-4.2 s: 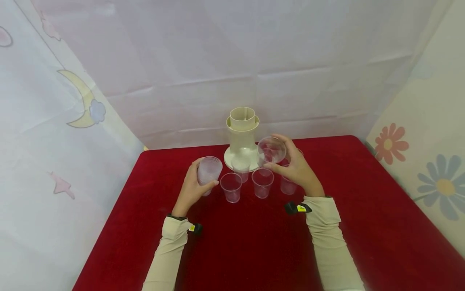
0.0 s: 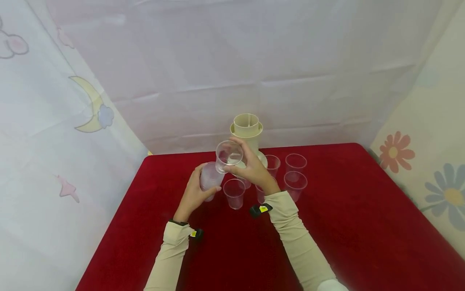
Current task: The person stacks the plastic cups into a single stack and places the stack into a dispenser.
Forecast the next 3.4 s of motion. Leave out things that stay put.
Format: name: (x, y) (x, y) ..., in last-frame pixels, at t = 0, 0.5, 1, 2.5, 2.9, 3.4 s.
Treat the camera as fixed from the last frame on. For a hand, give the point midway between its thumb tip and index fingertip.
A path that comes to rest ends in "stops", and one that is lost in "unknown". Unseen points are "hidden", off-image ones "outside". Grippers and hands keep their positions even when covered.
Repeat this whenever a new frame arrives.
clear plastic cup: (228, 156) (222, 157) (217, 161) (213, 173) (213, 174) hidden
right hand: (231, 154) (225, 155) (221, 159) (219, 168) (220, 167) (229, 166)

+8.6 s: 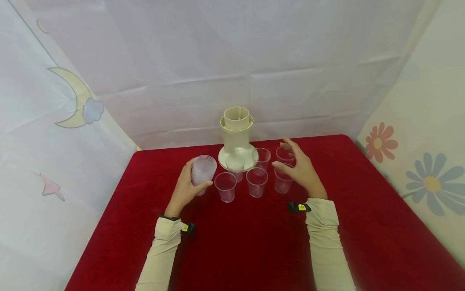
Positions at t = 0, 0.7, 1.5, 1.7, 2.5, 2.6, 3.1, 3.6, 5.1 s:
right hand: (284, 152) (290, 154) (296, 160) (298, 161) (300, 166) (300, 166) (297, 171) (290, 172) (287, 172)

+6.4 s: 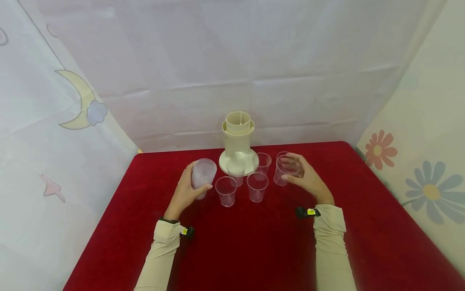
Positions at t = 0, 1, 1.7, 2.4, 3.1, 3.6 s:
clear plastic cup: (286, 170) (287, 170) (286, 166) (287, 162) (287, 156) (283, 151)
right hand: (292, 167) (291, 165) (291, 162) (293, 157) (292, 151) (288, 146)

